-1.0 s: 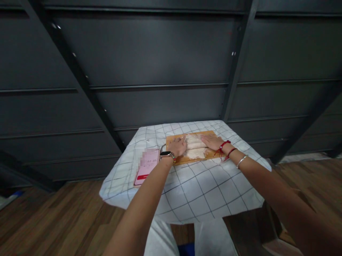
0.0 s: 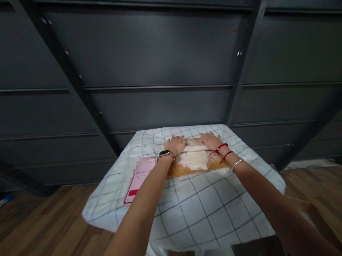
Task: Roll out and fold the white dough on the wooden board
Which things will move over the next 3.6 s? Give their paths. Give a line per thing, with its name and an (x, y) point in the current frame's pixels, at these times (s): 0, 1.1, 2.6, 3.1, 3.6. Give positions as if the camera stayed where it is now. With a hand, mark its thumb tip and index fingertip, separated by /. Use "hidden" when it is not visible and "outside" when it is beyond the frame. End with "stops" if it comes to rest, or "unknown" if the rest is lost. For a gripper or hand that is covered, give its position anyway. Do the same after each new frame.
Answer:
right hand: (201, 137)/(200, 134) (198, 133)/(197, 132) (199, 142)/(198, 140) (199, 144)/(196, 142) (197, 138)/(196, 135)

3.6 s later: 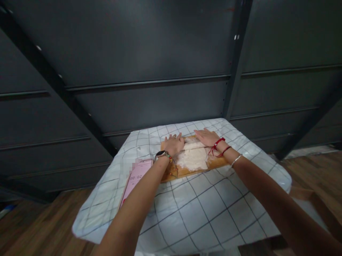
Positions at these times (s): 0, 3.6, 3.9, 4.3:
left hand: (182, 139)/(180, 134) (177, 128)/(176, 128) (176, 128)/(176, 129) (181, 135)/(179, 135)
right hand: (194, 135)/(194, 131) (198, 142)/(199, 138) (195, 133)/(195, 129) (194, 132)/(196, 135)

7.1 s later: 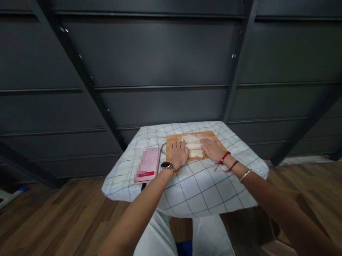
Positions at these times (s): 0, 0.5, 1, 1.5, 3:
pale wooden rolling pin: (194, 146) (194, 139) (193, 137) (195, 140) (194, 137)
left hand: (186, 147)/(185, 141) (184, 130)/(183, 129) (183, 126)/(182, 125) (185, 134)/(184, 132) (184, 126)/(184, 125)
right hand: (202, 145)/(200, 141) (197, 130)/(197, 128) unknown

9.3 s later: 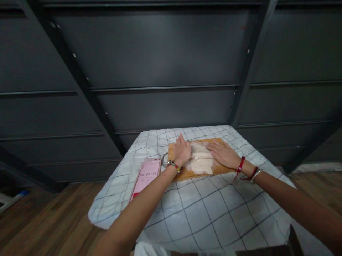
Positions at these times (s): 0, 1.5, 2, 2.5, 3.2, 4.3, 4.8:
pale wooden rolling pin: (201, 155) (204, 160) (203, 155) (202, 154) (203, 165) (202, 154) (202, 155)
left hand: (186, 142)/(181, 135) (190, 151)/(189, 143) (192, 151)/(190, 142) (192, 151)/(191, 141) (192, 154)/(191, 142) (193, 151)/(191, 143) (193, 150)/(191, 143)
right hand: (211, 154)/(205, 148) (210, 151)/(206, 148) (208, 147)/(205, 143) (206, 146)/(205, 142) (210, 157)/(205, 153) (207, 152)/(206, 145) unknown

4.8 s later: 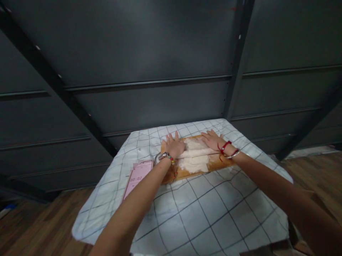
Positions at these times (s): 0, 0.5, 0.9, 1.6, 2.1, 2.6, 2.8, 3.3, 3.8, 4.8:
pale wooden rolling pin: (197, 152) (198, 157) (199, 161) (200, 164) (199, 165) (197, 162) (199, 164) (199, 166) (196, 154) (196, 159)

